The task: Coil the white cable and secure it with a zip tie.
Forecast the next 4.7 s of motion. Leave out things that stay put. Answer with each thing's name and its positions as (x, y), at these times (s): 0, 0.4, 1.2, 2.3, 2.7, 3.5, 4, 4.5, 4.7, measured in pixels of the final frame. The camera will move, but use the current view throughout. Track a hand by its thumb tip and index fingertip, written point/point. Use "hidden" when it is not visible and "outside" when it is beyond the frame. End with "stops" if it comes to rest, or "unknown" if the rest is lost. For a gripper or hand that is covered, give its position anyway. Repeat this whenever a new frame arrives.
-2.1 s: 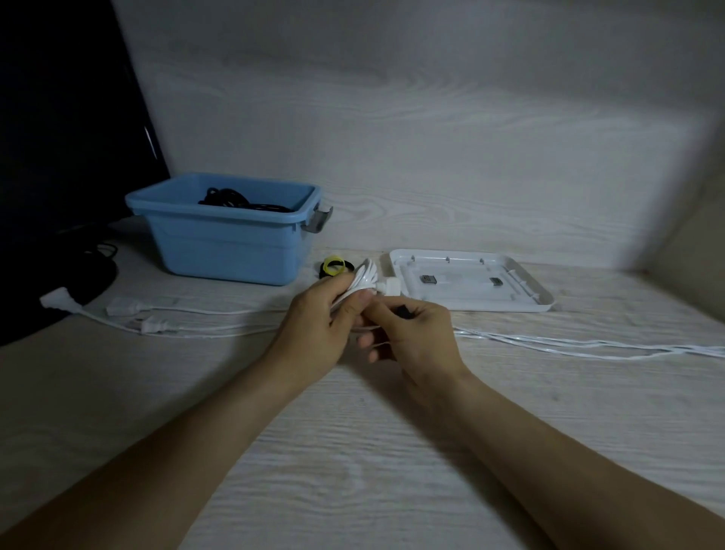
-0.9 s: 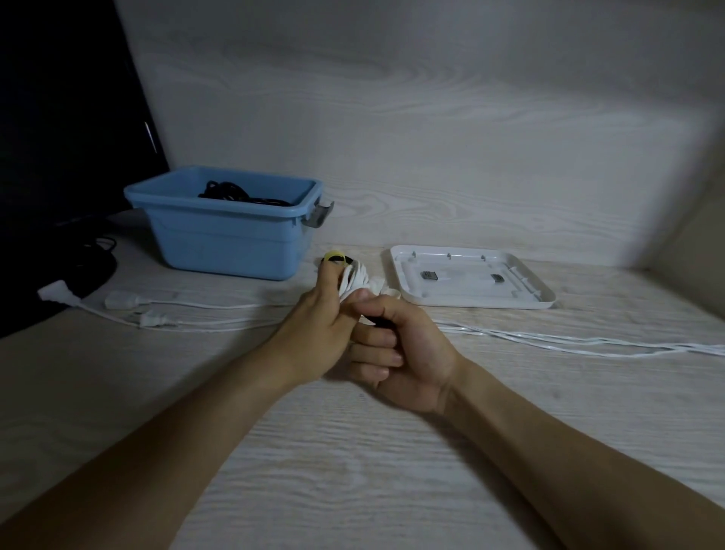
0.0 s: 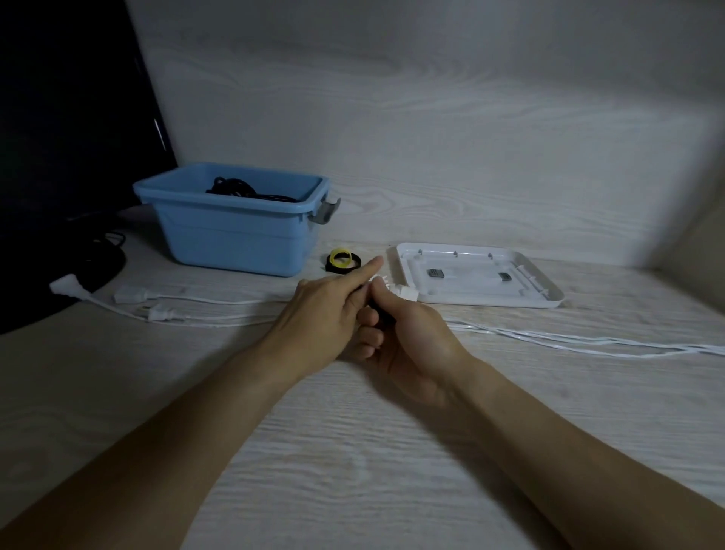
coiled white cable: (387, 286) (391, 281) (383, 288) (358, 307) (374, 295) (378, 283) (372, 264) (366, 264) (362, 259)
black cable tie strap: (383, 318) (382, 313) (388, 323) (366, 305) (368, 303) (354, 263) (365, 282) (361, 283) (361, 289)
left hand: (364, 284)/(385, 249) (373, 283)/(386, 250) (367, 295)/(389, 288) (363, 308)/(367, 325) (363, 308)/(373, 317) (367, 280)/(369, 302) (378, 287)/(373, 293) (370, 275)/(355, 281) (372, 272)/(361, 280)
right hand: (370, 278)/(359, 299) (370, 280)/(353, 293) (364, 294)/(359, 302) (374, 291)/(369, 323) (375, 291)/(374, 323) (374, 264)/(358, 301) (381, 283)/(372, 309) (373, 283)/(357, 303) (374, 281)/(356, 297)

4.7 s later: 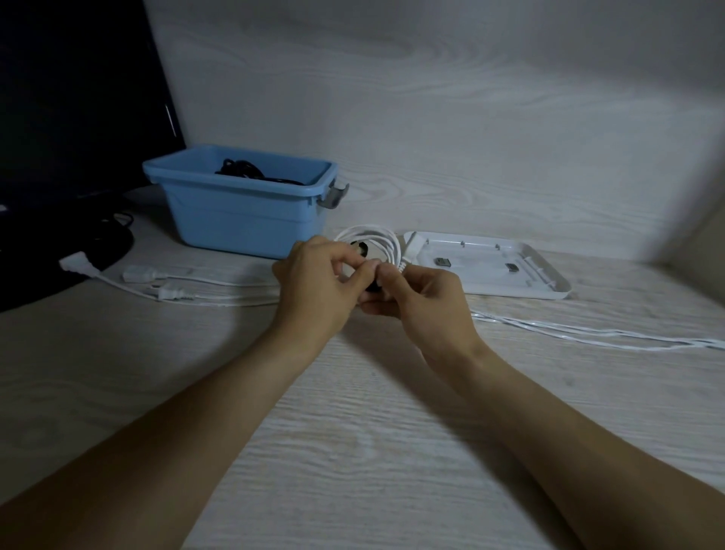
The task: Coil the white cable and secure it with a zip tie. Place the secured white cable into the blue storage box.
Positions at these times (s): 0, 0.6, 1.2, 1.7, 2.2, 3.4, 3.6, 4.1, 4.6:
coiled white cable: (372, 243) (384, 253) (382, 246) (376, 248) (365, 265) (377, 257) (372, 257) (253, 113) (296, 175)
black cable tie strap: (369, 272) (375, 265) (374, 253) (367, 258) (375, 260) (363, 263) (360, 259) (243, 111) hidden
left hand: (382, 256)/(371, 263) (377, 262)/(374, 274) (378, 251)/(379, 261) (362, 252)/(372, 270) (383, 274)/(381, 251) (358, 239)/(359, 286) (351, 232)/(345, 278) (222, 96)/(251, 139) (288, 155)/(285, 167)
right hand: (383, 265)/(365, 280) (388, 258)/(373, 280) (386, 262)/(380, 280) (384, 285)/(368, 275) (389, 274)/(380, 272) (369, 286)/(369, 276) (372, 282)/(365, 270) (387, 285)/(381, 277) (384, 293)/(380, 287)

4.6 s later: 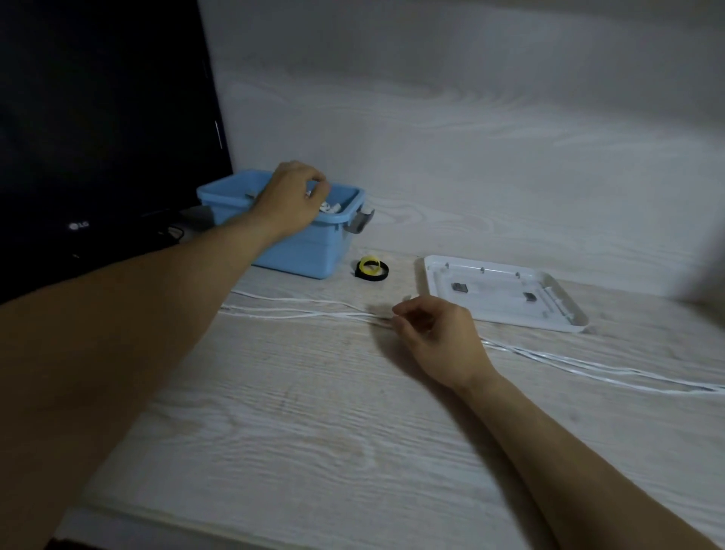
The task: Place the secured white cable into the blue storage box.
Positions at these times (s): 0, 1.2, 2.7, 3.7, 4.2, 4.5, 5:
coiled white cable: (325, 205) (281, 204) stops
long white power cable: (340, 315) (371, 304) hidden hidden hidden hidden hidden
left hand: (319, 186)/(316, 196) (336, 277)/(337, 275) unknown
right hand: (397, 316)/(394, 311) (409, 321)/(427, 330) outside unknown

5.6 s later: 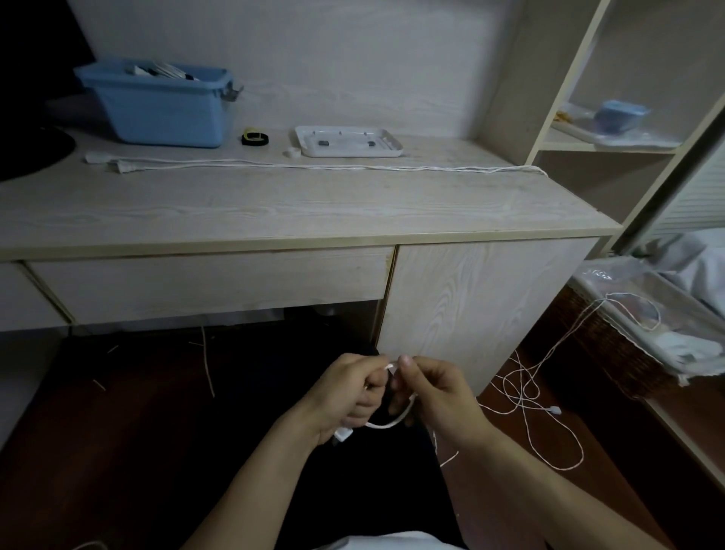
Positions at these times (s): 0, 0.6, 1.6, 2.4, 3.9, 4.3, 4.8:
long white power cable: (391, 417) (335, 365) (381, 385) (383, 395) (347, 374) (391, 395) (387, 389)
left hand: (383, 352)/(373, 381) (273, 316)/(276, 319) (372, 342)/(357, 380) (374, 359)/(385, 382) (352, 351)/(364, 348) (388, 369)/(384, 417) (374, 345)/(373, 375)
right hand: (404, 355)/(394, 387) (404, 392)/(405, 388) (396, 354)/(377, 360) (416, 343)/(397, 360) (363, 423)/(345, 411) (374, 392)/(388, 383) (400, 347)/(384, 384)

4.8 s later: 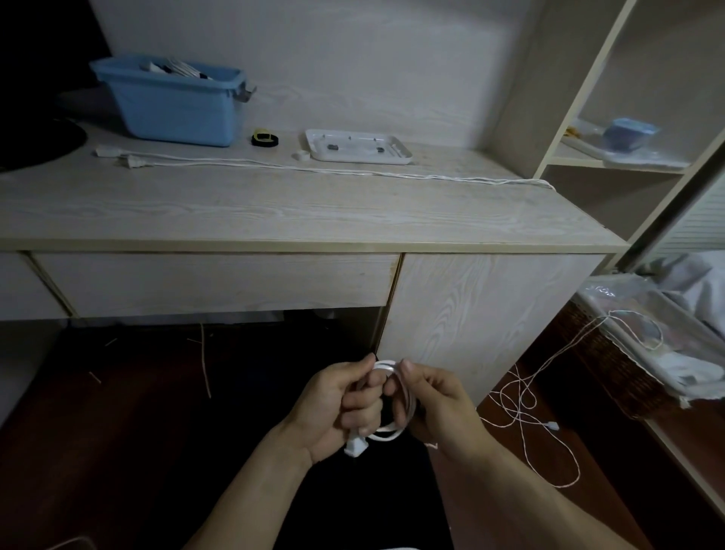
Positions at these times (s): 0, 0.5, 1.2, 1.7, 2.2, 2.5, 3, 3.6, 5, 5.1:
long white power cable: (387, 399) (306, 351) (347, 373) (366, 419) (346, 372) (317, 351) (332, 368) (359, 402) (315, 370) (317, 367)
left hand: (375, 354)/(374, 384) (251, 328)/(267, 335) (359, 360)/(367, 362) (379, 389)/(352, 414) (315, 330)/(321, 364) (275, 328)/(302, 335) (329, 342)/(334, 338) (372, 383)/(376, 404) (283, 326)/(309, 324) (289, 327)/(319, 326)
right hand: (402, 357)/(384, 394) (393, 395)/(394, 396) (372, 420)/(357, 415) (376, 393)/(383, 389) (402, 370)/(401, 373) (390, 406)/(383, 395) (359, 444)/(355, 446) (385, 392)/(397, 381) (370, 424)/(366, 432) (358, 447)/(355, 438)

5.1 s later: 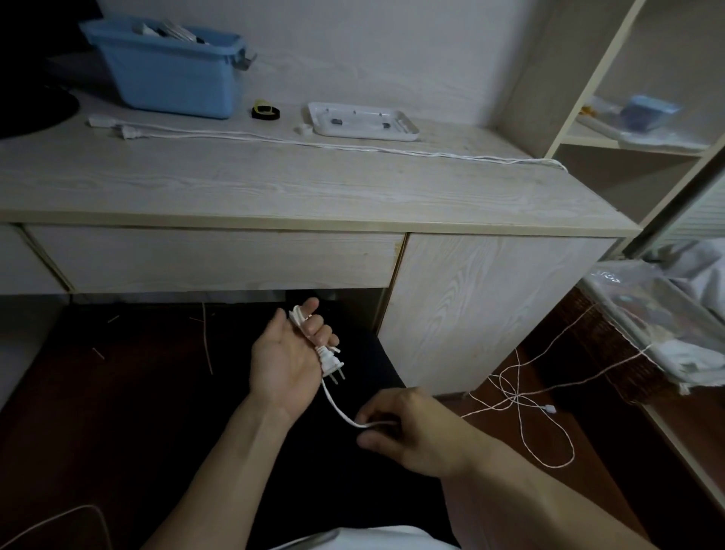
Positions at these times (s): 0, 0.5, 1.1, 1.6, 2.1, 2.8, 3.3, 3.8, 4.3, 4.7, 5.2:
long white power cable: (318, 347) (359, 380) (331, 359) (367, 390) (370, 417) (381, 392) (303, 333) (343, 362) (381, 411) (388, 391) (359, 373)
left hand: (290, 306)/(321, 305) (364, 369)/(380, 378) (324, 329)/(335, 325) (380, 370)/(386, 387) (384, 368)/(357, 399) (370, 339)/(361, 370) (269, 308)/(272, 323) (350, 358)/(357, 356) (390, 361)/(367, 388) (380, 345)/(377, 379) (335, 327)/(321, 358)
right hand: (360, 426)/(357, 417) (372, 389)/(364, 386) (372, 426)/(378, 426) (385, 384)/(384, 379) (379, 383)/(374, 388) (397, 357)/(387, 381) (402, 384)/(398, 385) (384, 419)/(375, 418) (406, 358)/(396, 366) (402, 362)/(387, 370) (397, 370)/(384, 370)

